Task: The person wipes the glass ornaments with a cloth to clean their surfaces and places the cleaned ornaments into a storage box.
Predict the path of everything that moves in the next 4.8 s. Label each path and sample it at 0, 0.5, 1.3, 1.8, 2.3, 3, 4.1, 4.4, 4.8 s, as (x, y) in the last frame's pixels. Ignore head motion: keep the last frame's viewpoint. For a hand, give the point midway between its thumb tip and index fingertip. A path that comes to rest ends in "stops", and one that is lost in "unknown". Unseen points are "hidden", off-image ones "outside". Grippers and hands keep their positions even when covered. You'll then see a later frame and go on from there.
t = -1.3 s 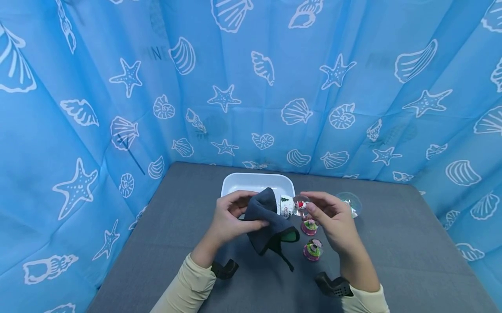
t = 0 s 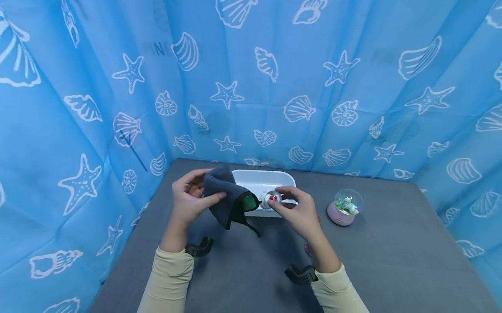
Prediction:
dark gray and green cloth: (228, 197) (222, 197) (212, 193) (209, 193) (209, 193) (211, 194) (221, 197) (224, 199) (225, 199)
small snow globe with white base: (271, 200) (260, 196) (248, 198) (246, 198) (245, 199) (242, 201) hidden hidden hidden
left hand: (224, 183) (216, 182) (206, 181) (204, 180) (204, 180) (205, 181) (217, 183) (221, 185) (222, 185)
right hand: (277, 196) (261, 193) (248, 196) (245, 196) (244, 196) (247, 194) (272, 202) (283, 207) (293, 217)

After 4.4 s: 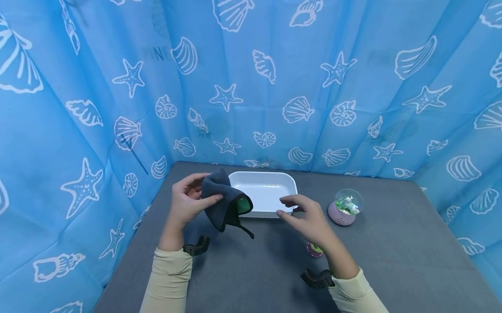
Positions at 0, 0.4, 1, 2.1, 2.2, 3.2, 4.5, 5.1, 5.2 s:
dark gray and green cloth: (224, 200) (225, 200) (229, 202) (232, 203) (232, 203) (233, 203) (237, 206) stops
left hand: (221, 186) (222, 186) (226, 188) (230, 190) (230, 190) (231, 190) (234, 192) stops
right hand: (283, 207) (294, 217) (311, 226) (321, 238) (320, 239) (320, 245) stops

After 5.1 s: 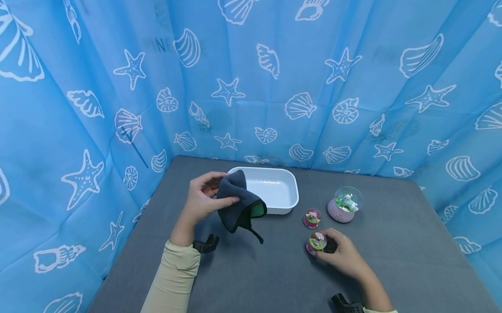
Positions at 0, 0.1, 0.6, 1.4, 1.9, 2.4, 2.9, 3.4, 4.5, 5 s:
dark gray and green cloth: (239, 203) (239, 203) (242, 204) (244, 206) (249, 210) (254, 214) stops
small snow globe with pink base: (317, 243) (318, 243) (317, 237) (312, 222) (303, 209) (288, 203) (280, 200) (274, 200) (270, 202) (267, 198)
left hand: (237, 188) (237, 188) (241, 190) (244, 192) (249, 194) (255, 199) (258, 200) (258, 200) (261, 201) (258, 198)
right hand: (319, 244) (320, 244) (320, 241) (320, 224) (313, 210) (300, 203) (292, 200) (286, 198) (281, 198) (285, 198)

